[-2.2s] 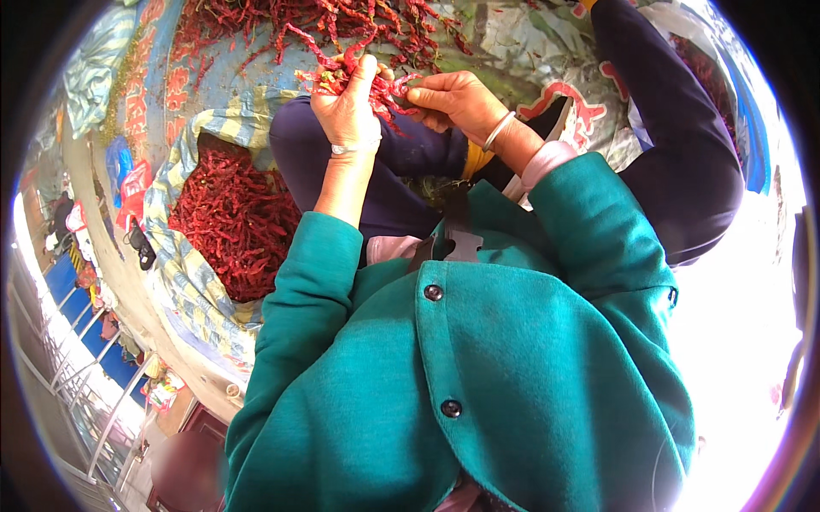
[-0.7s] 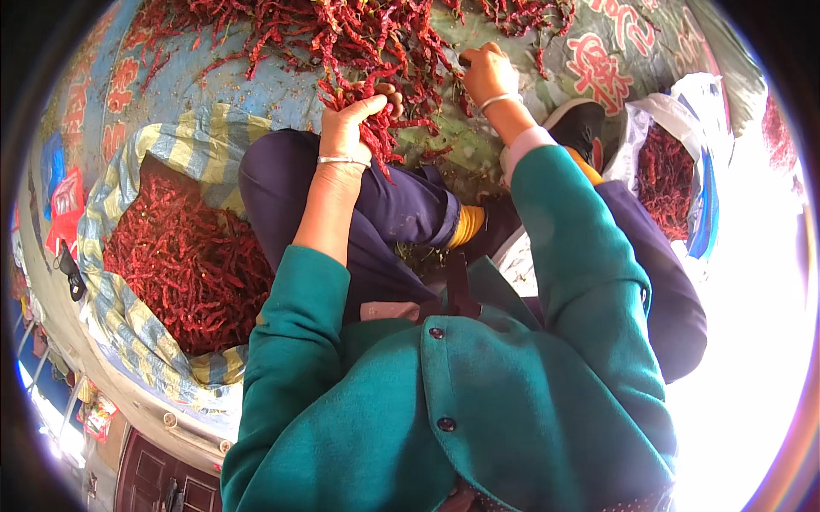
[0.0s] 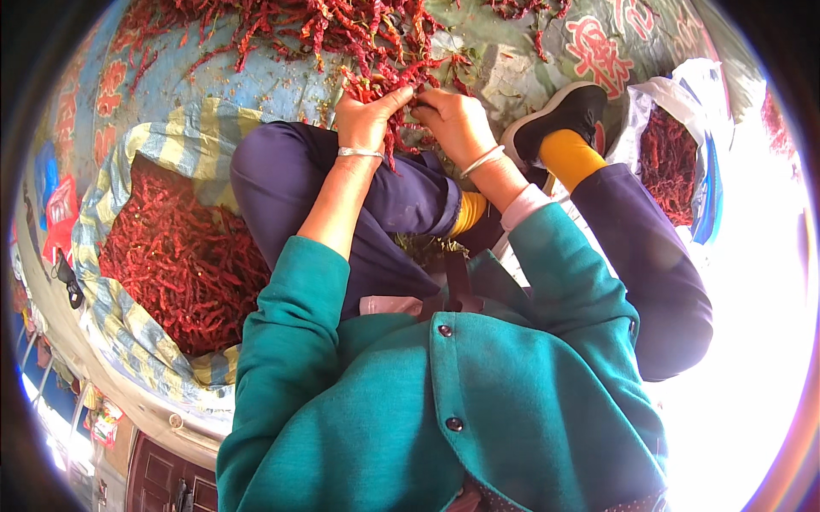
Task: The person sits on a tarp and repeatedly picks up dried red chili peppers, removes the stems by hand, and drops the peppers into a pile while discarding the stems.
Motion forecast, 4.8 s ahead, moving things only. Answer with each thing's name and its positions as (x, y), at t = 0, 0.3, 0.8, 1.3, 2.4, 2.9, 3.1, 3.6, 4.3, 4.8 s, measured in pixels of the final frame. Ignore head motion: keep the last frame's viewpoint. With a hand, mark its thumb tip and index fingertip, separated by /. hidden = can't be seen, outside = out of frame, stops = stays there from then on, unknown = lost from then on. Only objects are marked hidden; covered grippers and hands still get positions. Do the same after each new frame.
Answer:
large bunch of dried red chilies: (384, 100) (366, 101) (363, 100) (376, 112) (367, 113) (380, 118) (371, 117) (136, 260) hidden hidden
long dried red chili: hidden hidden (440, 26) (431, 58) hidden hidden hidden hidden hidden hidden
long dried red chili: hidden hidden hidden hidden (433, 57) (396, 84) hidden hidden hidden hidden
curled dried red chili: hidden hidden hidden hidden hidden hidden hidden (412, 91) (424, 82) (444, 88)
left hand: (409, 88)/(395, 76) (376, 75)/(363, 63) (372, 69)/(371, 70) (399, 93)/(391, 86) (380, 84)/(376, 77) (411, 111)/(401, 98) (389, 102)/(383, 93) (168, 255)/(147, 256) (184, 293)/(161, 292) (190, 231)/(181, 212)
right hand: (416, 112)/(419, 106) (446, 95)/(447, 89) (453, 41)/(454, 35) (439, 104)/(438, 91) (446, 92)/(444, 91) (414, 127)/(411, 124) (429, 112)/(421, 114) (461, 113)/(464, 100) (427, 80)/(420, 66) (445, 92)/(444, 95)

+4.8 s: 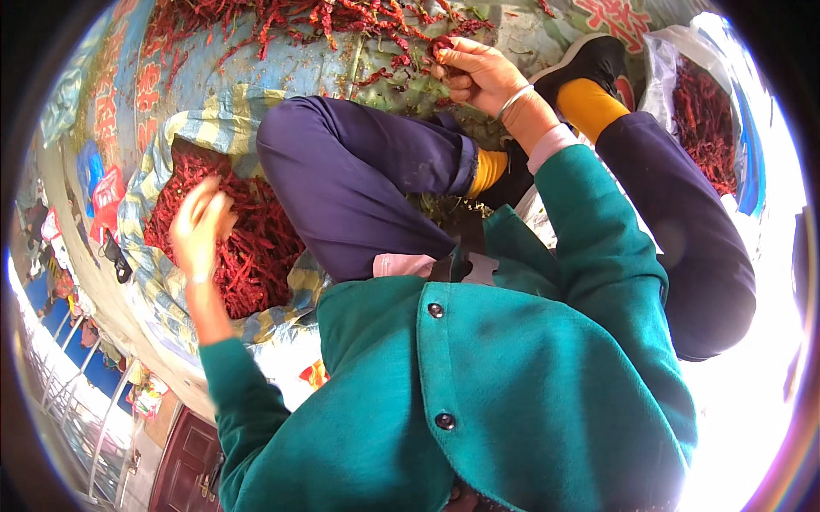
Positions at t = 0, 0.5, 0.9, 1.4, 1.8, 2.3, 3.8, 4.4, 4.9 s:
curled dried red chili: (442, 46) (426, 53) (415, 62) (349, 71) (345, 77) (361, 81) hidden (363, 67) (273, 71)
small dried red chili: hidden hidden hidden hidden (400, 62) (424, 54) hidden hidden hidden
left hand: (219, 195)/(213, 180) (417, 63)/(410, 50) (417, 70)/(413, 59) (360, 66)/(357, 52) (359, 82)/(349, 41) (336, 54)/(369, 42) (352, 60)/(355, 58) (385, 65)/(378, 61) (284, 53)/(288, 56)
right hand: (445, 50)/(444, 54) (435, 66)/(423, 64) (425, 78)/(423, 61) (464, 74)/(457, 68) (411, 61)/(401, 51) (430, 59)/(422, 46) (385, 50)/(395, 37) (393, 72)/(397, 49) (458, 46)/(457, 32)

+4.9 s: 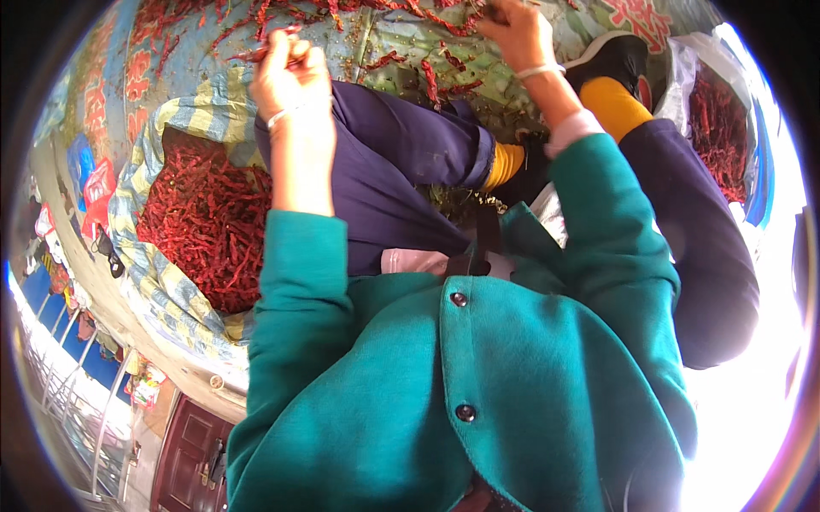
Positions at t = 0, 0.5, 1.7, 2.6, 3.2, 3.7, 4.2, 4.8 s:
wrinkled dried red chili: (430, 83) (431, 83) (310, 34) hidden hidden hidden hidden hidden
short dark red chili: (452, 59) (452, 59) (452, 59) (442, 49) (426, 54) hidden hidden hidden
small handful of dark red chilies: hidden hidden hidden hidden hidden (402, 54) (381, 61) (417, 62)
left hand: (284, 34)/(288, 37) (162, 223)/(183, 210) (311, 36)/(325, 34) (385, 56)/(377, 43) (450, 58)/(442, 58) (426, 50)/(419, 49) (375, 45)/(379, 36) (443, 65)/(440, 63)
right hand: (473, 31)/(472, 16) (438, 60)/(425, 51) (495, 49)/(487, 47) (449, 53)/(451, 47) (448, 67)/(442, 26) (454, 51)/(450, 56) (446, 88)/(440, 81) (448, 60)/(443, 57)

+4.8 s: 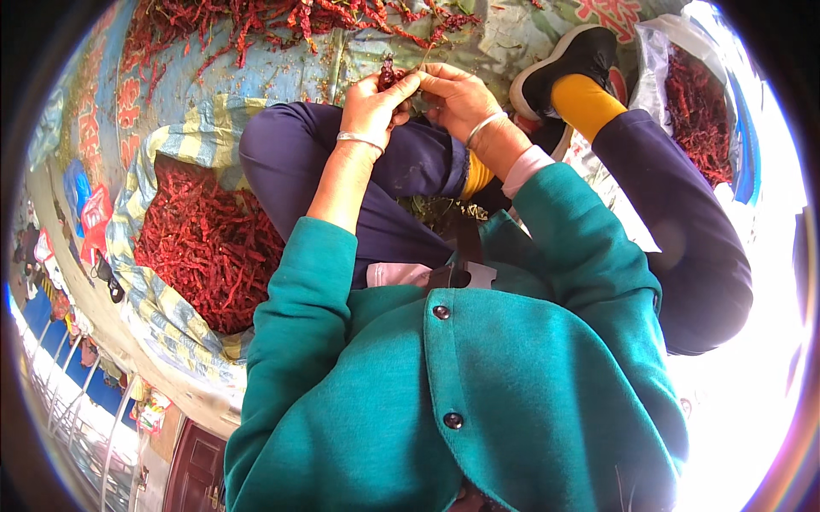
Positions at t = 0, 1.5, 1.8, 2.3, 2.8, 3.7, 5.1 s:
small handful of dark red chilies: (389, 78) (390, 51) (357, 66) (352, 88) (350, 141) (389, 100) (356, 84)
left hand: (415, 79)/(412, 77) (411, 56)/(405, 53) (371, 56)/(382, 55) (360, 83)/(361, 81) (362, 142)/(361, 141) (374, 67)/(395, 61) (346, 55)/(355, 59)
right hand: (420, 73)/(415, 70) (418, 67)/(407, 71) (436, 51)/(425, 51) (388, 40)/(371, 44) (408, 31)/(406, 23) (401, 77)/(392, 63) (433, 55)/(436, 40)

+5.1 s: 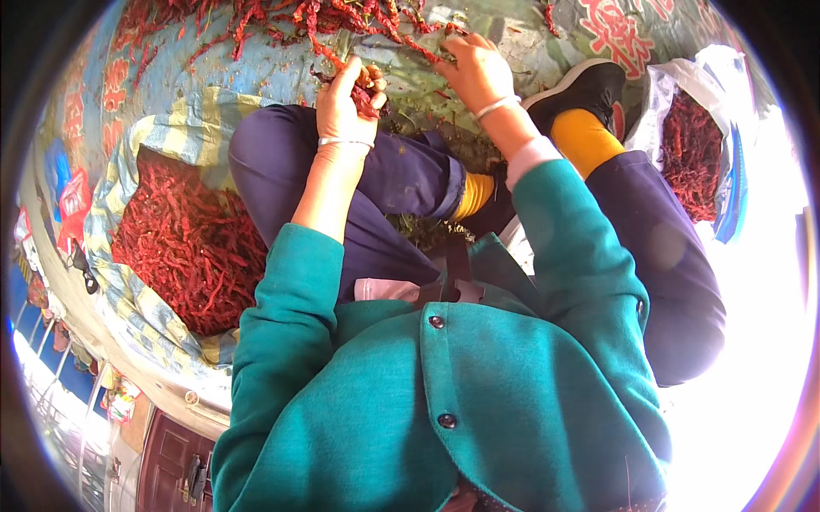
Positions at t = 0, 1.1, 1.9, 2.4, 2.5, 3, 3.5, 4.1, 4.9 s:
small orange-red chili: hidden hidden (403, 76) (353, 57) (346, 57) (340, 63) hidden hidden hidden
straight dried red chili: hidden hidden hidden hidden hidden (426, 4) (403, 64) (365, 62) (319, 76)
left hand: (354, 60)/(363, 66) (687, 100)/(682, 88) (403, 70)/(401, 65) (331, 54)/(336, 46) (329, 54)/(338, 44) (307, 48)/(337, 34) (590, 94)/(585, 54) (391, 74)/(378, 61) (332, 57)/(330, 63)
right hand: (441, 68)/(446, 53) (434, 41)/(435, 30) (421, 68)/(426, 59) (437, 49)/(429, 41) (411, 34)/(414, 30) (415, 25)/(415, 32) (420, 88)/(418, 73) (406, 94)/(406, 85) outside

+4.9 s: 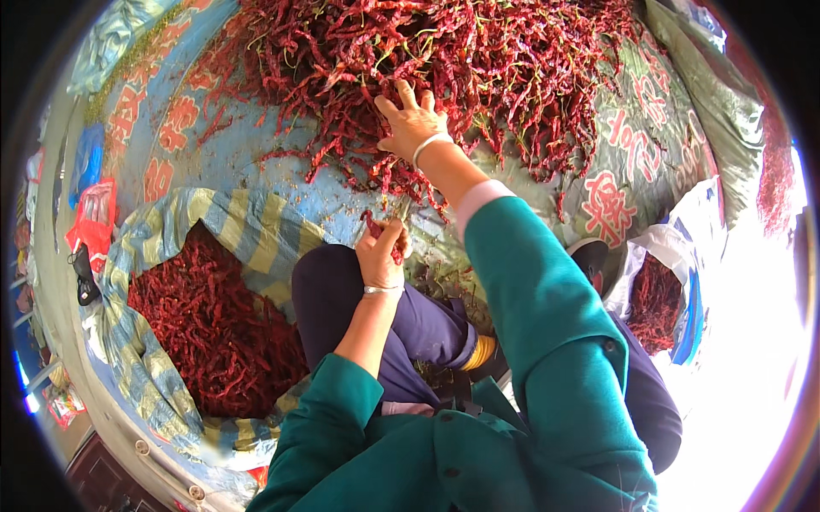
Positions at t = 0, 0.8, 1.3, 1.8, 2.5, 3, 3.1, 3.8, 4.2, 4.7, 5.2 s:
bunch of long red chilies: hidden hidden hidden (408, 244) (411, 231) (411, 238) (408, 234) (360, 222) (414, 242) (364, 233) (362, 241)
left hand: (397, 222)/(393, 226) (406, 220)/(408, 224) (414, 225)/(416, 216) (441, 251)/(437, 247) (434, 241)/(436, 232) (440, 243)/(436, 240) (437, 239)/(432, 238) (384, 218)/(387, 216) (435, 252)/(433, 244) (392, 231)/(389, 221) (378, 223)/(387, 246)
right hand: (391, 138)/(383, 101) (496, 206)/(484, 184) (478, 191)/(485, 183) (458, 254)/(460, 248) (473, 228)/(478, 220) (446, 242)/(448, 231) (445, 236)/(447, 226) (455, 181)/(462, 172) (437, 270)/(446, 228) (446, 236)/(448, 227) (471, 231)/(465, 218)

